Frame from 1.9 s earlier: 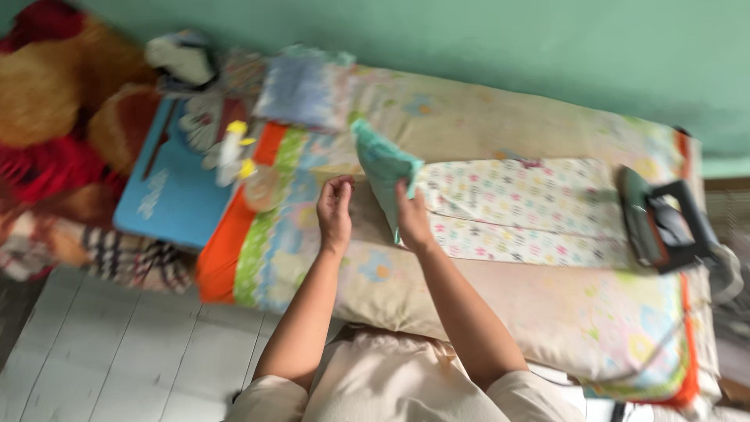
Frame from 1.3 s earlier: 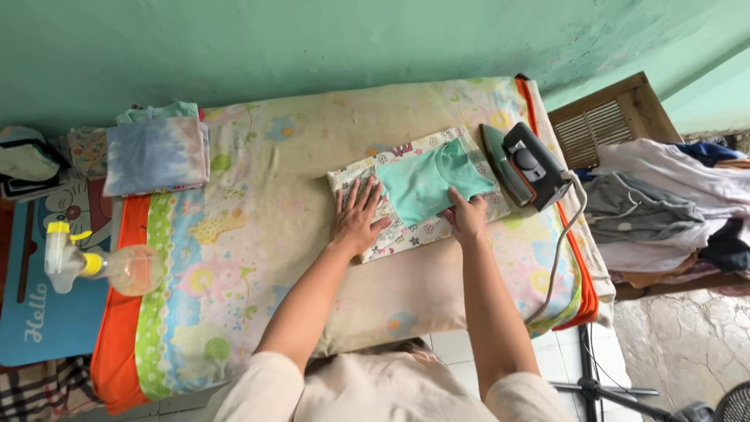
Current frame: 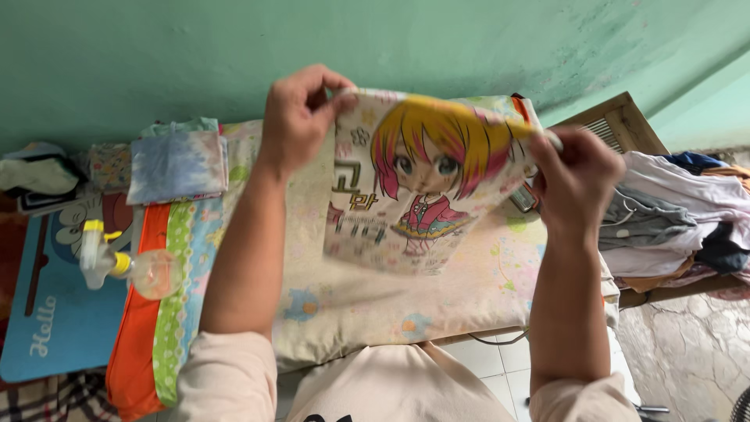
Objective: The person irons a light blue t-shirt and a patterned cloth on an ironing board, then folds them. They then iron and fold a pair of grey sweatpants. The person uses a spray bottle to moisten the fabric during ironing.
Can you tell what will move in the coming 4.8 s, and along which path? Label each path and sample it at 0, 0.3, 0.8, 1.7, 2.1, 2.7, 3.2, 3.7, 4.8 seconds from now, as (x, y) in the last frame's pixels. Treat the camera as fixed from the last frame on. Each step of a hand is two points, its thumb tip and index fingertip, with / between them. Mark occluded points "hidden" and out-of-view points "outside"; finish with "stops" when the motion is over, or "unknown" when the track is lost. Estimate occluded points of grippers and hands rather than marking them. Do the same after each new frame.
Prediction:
mint light blue t-shirt: (416, 152) (416, 152) (415, 153) (407, 157) (402, 144) (410, 141) (408, 151) stops
white patterned cloth with cartoon girl print: (416, 182) (408, 152) (411, 193) (402, 212) (402, 212) (402, 212) (410, 202) stops
dark electric iron: (524, 196) (524, 196) (524, 196) (524, 196) (524, 196) (524, 196) (526, 175) (403, 174) (521, 205)
left hand: (352, 104)/(345, 102) (344, 67)/(339, 66) (366, 220)/(367, 209) (381, 155)/(372, 158) (383, 146)/(371, 125) (407, 171)/(395, 143) (375, 201)/(363, 204) (372, 209)/(362, 216) (387, 228)/(404, 208)
right hand: (534, 144)/(537, 152) (501, 74)/(501, 79) (463, 211)/(463, 203) (427, 148)/(434, 155) (397, 163)/(419, 137) (404, 162)/(420, 132) (512, 158)/(537, 158) (376, 170)/(398, 154) (458, 209)/(455, 180)

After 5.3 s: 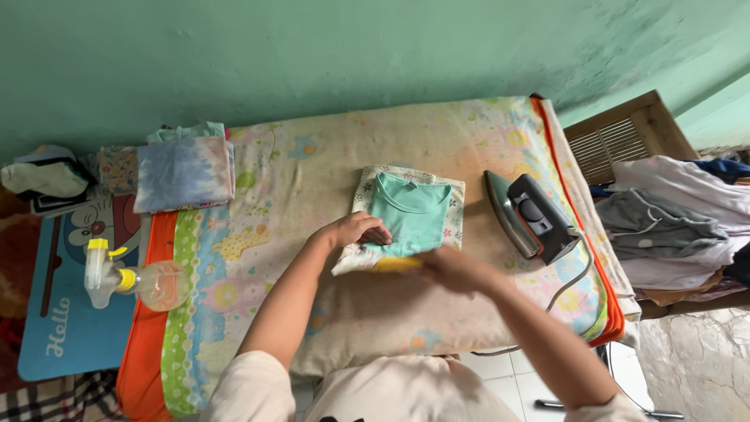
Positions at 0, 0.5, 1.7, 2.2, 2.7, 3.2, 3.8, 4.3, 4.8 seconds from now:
white patterned cloth with cartoon girl print: (398, 252) (408, 205) (402, 204) (402, 204) (389, 222) (413, 216) (417, 190) (416, 215) (416, 215)
dark electric iron: (531, 218) (531, 218) (401, 216) (386, 246) (412, 198) (496, 236) (544, 243) (538, 239) (413, 251)
left hand: (382, 219)/(393, 235) (369, 202)/(366, 207) (343, 223)/(345, 221) (314, 220)/(301, 204) (365, 238)/(348, 238) (367, 229)/(364, 236) (405, 220)/(391, 187) (363, 232)/(351, 215) (331, 243)/(317, 229)
right hand: (414, 273)/(413, 269) (415, 170)/(426, 157) (377, 211)/(402, 186) (359, 244)/(382, 234) (389, 180)/(417, 176) (475, 216)/(503, 216) (427, 187)/(420, 175) (511, 199)/(533, 189) (384, 241)/(407, 226)

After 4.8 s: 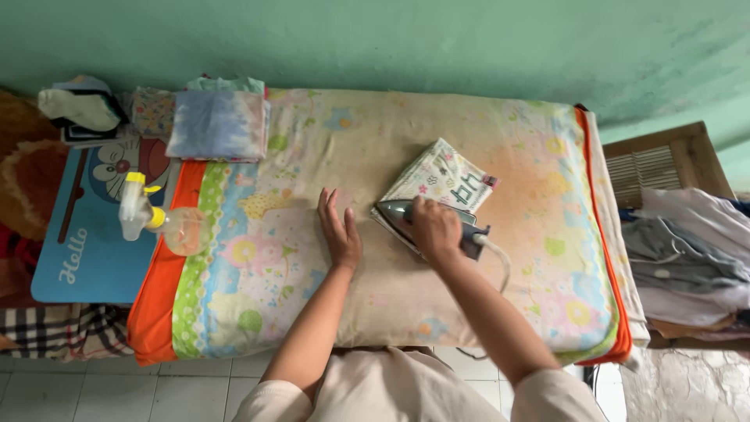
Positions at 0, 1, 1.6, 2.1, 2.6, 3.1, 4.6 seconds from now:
white patterned cloth with cartoon girl print: (439, 188) (439, 188) (439, 188) (439, 188) (439, 188) (439, 188) (192, 77)
dark electric iron: (430, 227) (439, 247) (449, 172) (466, 166) (537, 211) (587, 176) (565, 187)
left hand: (348, 207)/(335, 191) (349, 201)/(332, 185) (402, 212)/(387, 177) (434, 202)/(420, 170) (453, 219)/(444, 184) (456, 230)/(467, 201) (88, 54)/(156, 26)
right hand: (400, 215)/(426, 204) (409, 247)/(433, 236) (419, 154)/(443, 147) (441, 144)/(465, 139) (511, 190)/(538, 185) (600, 187)/(616, 196) (274, 92)/(289, 66)

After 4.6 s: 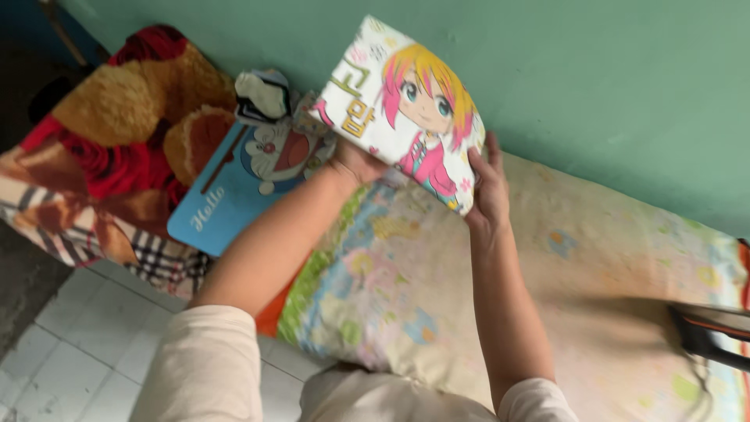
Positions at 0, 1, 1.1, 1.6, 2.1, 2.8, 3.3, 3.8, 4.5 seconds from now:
white patterned cloth with cartoon girl print: (404, 115) (376, 141) (374, 141) (405, 162) stops
left hand: (363, 83)/(415, 75) (333, 148)/(324, 133) (324, 155)/(317, 141) (290, 246)/(274, 234) outside outside outside outside (642, 407)/(653, 379)
right hand: (474, 150)/(487, 129) (415, 169)/(442, 152) (418, 177)/(444, 160) (455, 244)/(474, 225) outside outside outside outside outside

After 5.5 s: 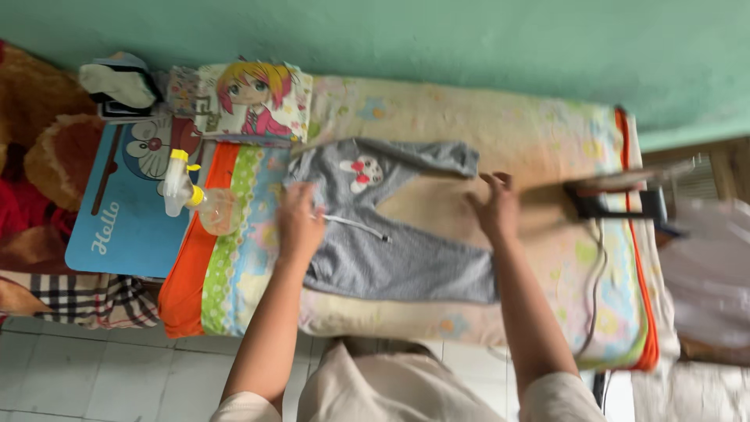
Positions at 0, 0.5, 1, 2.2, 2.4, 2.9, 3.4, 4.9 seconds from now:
grey sweatpants with bunny patch: (375, 223) (378, 205) (370, 207) (370, 207) (370, 207) (370, 207) (362, 206) (371, 204)
clear spray bottle with yellow nozzle: (200, 198) (200, 198) (200, 198) (439, 250) (470, 264) (492, 237) (489, 197) (217, 179)
left hand: (327, 210)/(318, 187) (365, 190)/(338, 150) (358, 195)/(330, 159) (405, 299)/(388, 294) (384, 286)/(371, 299) (313, 234)/(298, 213) (299, 195)/(273, 185) (488, 290)/(491, 286)
right hand: (471, 198)/(485, 180) (469, 91)/(478, 92) (405, 141)/(416, 109) (414, 249)/(405, 239) (438, 260)/(442, 258) (459, 234)/(464, 219) (468, 164)/(476, 165) (583, 205)/(629, 213)

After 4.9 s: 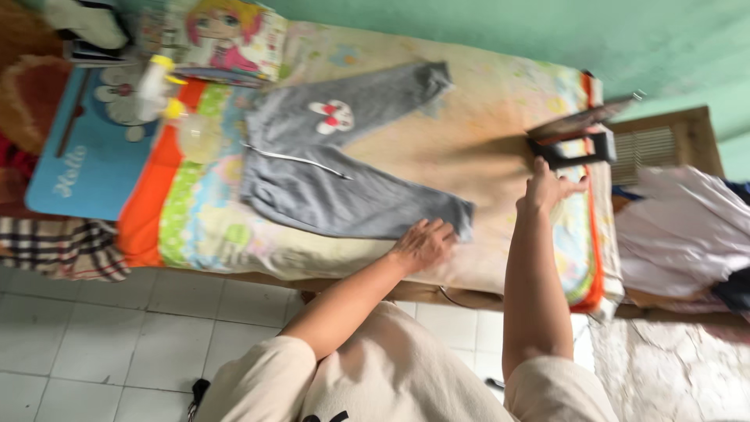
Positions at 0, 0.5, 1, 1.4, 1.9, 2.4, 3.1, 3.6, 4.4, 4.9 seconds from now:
dark electric iron: (577, 137) (551, 122) (408, 191) (394, 200) (327, 188) (314, 181) (412, 213) (321, 174) (393, 187) (328, 119)
grey sweatpants with bunny patch: (328, 152) (328, 152) (328, 152) (321, 153) (315, 145) (311, 144) (323, 154) (328, 139) (329, 151) (339, 157)
left hand: (444, 241)/(447, 237) (381, 205)/(377, 198) (287, 207)/(283, 187) (264, 188)/(251, 186) (243, 192)/(237, 187) (240, 195)/(235, 188) (248, 198)/(242, 190) (247, 199)/(244, 191) (254, 185)/(253, 186) (273, 146)/(261, 119)
right hand: (538, 162)/(581, 171) (533, 127)/(555, 125) (371, 187)/(397, 174) (361, 203)/(384, 187) (299, 191)/(319, 180) (285, 189)/(305, 169) (378, 222)/(405, 206) (285, 176)/(307, 159) (361, 191)/(386, 177) (308, 134)/(318, 107)

